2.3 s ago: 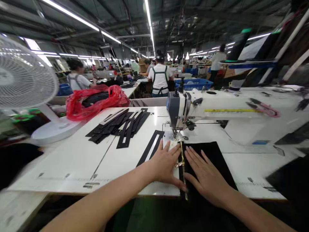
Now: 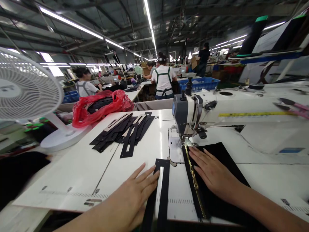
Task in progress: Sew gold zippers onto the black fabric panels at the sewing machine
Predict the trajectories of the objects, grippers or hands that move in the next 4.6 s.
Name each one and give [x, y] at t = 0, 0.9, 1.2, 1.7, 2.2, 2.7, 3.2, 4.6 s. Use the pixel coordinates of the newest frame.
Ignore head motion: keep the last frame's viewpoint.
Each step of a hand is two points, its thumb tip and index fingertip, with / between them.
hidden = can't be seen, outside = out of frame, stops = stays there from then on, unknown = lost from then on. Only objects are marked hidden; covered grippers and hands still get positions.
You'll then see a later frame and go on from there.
black fabric panel with gold zipper: [215, 180] [215, 173] [215, 175] [212, 176] [215, 177] [214, 176] [213, 167] [215, 161]
black slotted zipper frame strip: [158, 197] [185, 176] [184, 176] [183, 175] [183, 176] [189, 178] [192, 170] [190, 167]
left hand: [145, 199]/[165, 183] [183, 162]/[187, 158] [182, 164]/[187, 159] [179, 165]/[185, 157] [178, 163]/[184, 160] [183, 162]/[189, 158] [185, 153]/[189, 152] [188, 153]/[189, 150]
right hand: [196, 167]/[188, 153] [194, 169]/[185, 153] [192, 171]/[183, 154] [192, 173]/[184, 154] [195, 171]/[187, 155] [199, 170]/[186, 155] [199, 160]/[187, 147] [197, 159]/[187, 144]

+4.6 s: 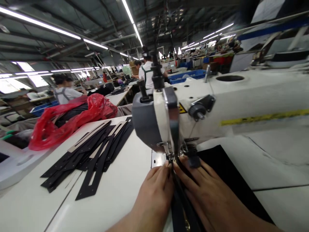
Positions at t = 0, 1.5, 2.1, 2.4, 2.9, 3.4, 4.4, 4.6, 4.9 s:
black fabric panel with gold zipper: [220, 193] [213, 194] [213, 195] [214, 195] [215, 191] [215, 193] [213, 184] [211, 179] [208, 174]
black slotted zipper frame strip: [182, 203] [182, 198] [183, 200] [184, 201] [183, 197] [183, 200] [182, 191] [182, 185] [182, 177]
left hand: [176, 181]/[179, 172] [174, 180]/[179, 174] [174, 181]/[179, 176] [175, 181]/[179, 177] [174, 179]/[180, 176] [175, 179]/[178, 176] [172, 180]/[177, 176] [174, 175]/[176, 174] [174, 169]/[177, 169]
right hand: [192, 188]/[174, 166] [196, 191]/[175, 169] [196, 192]/[173, 169] [197, 193]/[175, 170] [196, 191]/[173, 170] [195, 189]/[174, 168] [195, 185]/[175, 170] [192, 180]/[173, 165] [188, 173]/[171, 157]

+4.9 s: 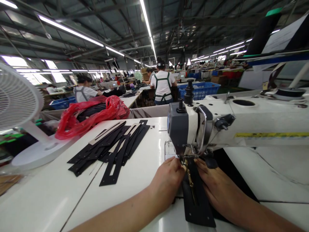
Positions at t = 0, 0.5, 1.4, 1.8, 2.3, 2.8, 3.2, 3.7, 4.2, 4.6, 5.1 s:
black fabric panel with gold zipper: [218, 179] [217, 177] [217, 177] [220, 174] [221, 176] [221, 172] [219, 166] [218, 165] [216, 159] [215, 155] [212, 154]
black slotted zipper frame strip: [193, 179] [192, 174] [192, 175] [189, 172] [191, 175] [190, 171] [189, 165] [188, 165] [189, 162] stops
left hand: [186, 172]/[188, 172] [180, 181]/[187, 171] [187, 180]/[192, 179] [182, 185]/[190, 179] [188, 190]/[191, 187] [185, 183]/[188, 182] [182, 174]/[184, 173] [188, 183]/[188, 182] [183, 174]/[183, 174] [182, 172]/[184, 171] [181, 170]/[184, 169]
right hand: [199, 176]/[184, 160] [195, 179]/[191, 180] [194, 159]/[196, 167] [208, 195]/[193, 186] [209, 200]/[190, 189] [206, 192]/[186, 180] [205, 182]/[187, 172] [205, 184]/[189, 178] [200, 173]/[192, 177] [197, 166]/[188, 165] [197, 164]/[191, 166]

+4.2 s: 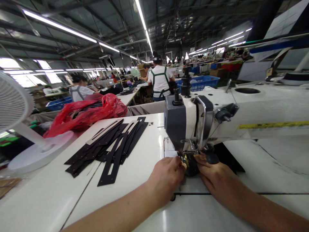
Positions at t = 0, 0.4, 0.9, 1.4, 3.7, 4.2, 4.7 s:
black fabric panel with gold zipper: [217, 153] [216, 150] [213, 148] [214, 148] [236, 193] [234, 189] [232, 196]
black slotted zipper frame strip: [189, 158] [188, 156] [187, 156] [187, 156] [225, 172] [218, 166] [218, 165]
left hand: [183, 170]/[184, 170] [182, 168]/[184, 167] [182, 166]/[184, 165] [181, 166]/[184, 165] outside/[226, 221] [226, 231]/[237, 216] [184, 176]/[188, 171]
right hand: [201, 168]/[193, 173] [197, 161]/[189, 161] [197, 159]/[191, 162] [197, 159]/[192, 161] unknown

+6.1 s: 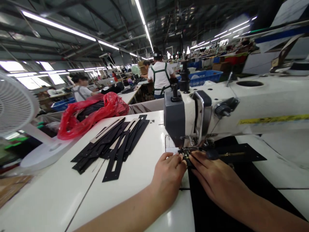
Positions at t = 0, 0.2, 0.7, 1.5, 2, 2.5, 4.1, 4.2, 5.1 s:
black fabric panel with gold zipper: [229, 180] [231, 177] [230, 176] [226, 171] [208, 199] [230, 198] [222, 190] [219, 190] [226, 205]
black slotted zipper frame strip: [223, 155] [223, 152] [222, 150] [219, 148] [200, 182] [222, 162] [195, 194] [194, 197] [197, 200]
left hand: [186, 164]/[187, 166] [187, 161]/[188, 165] [185, 159]/[186, 164] [183, 160]/[185, 162] [180, 184]/[185, 180] [191, 166]/[194, 160] [182, 181]/[183, 180] [182, 178]/[183, 177] [180, 172]/[184, 164]
right hand: [198, 166]/[189, 158] [197, 163]/[187, 156] [197, 162]/[186, 154] [207, 160]/[201, 152] unknown

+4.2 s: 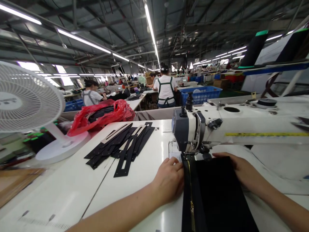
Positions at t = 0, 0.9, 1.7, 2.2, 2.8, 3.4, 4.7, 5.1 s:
black fabric panel with gold zipper: [212, 190] [216, 199] [217, 192] [223, 193] [222, 195] [219, 192] [214, 177] [212, 170]
black slotted zipper frame strip: [192, 195] [194, 196] [197, 195] [197, 192] [197, 196] [198, 191] [193, 178] [190, 170]
left hand: [183, 179]/[184, 178] [181, 173]/[185, 167] [187, 175]/[190, 174] [186, 179]/[191, 172] [186, 187]/[194, 176] [191, 192]/[197, 187] [189, 178]/[190, 177] [187, 171]/[189, 171]

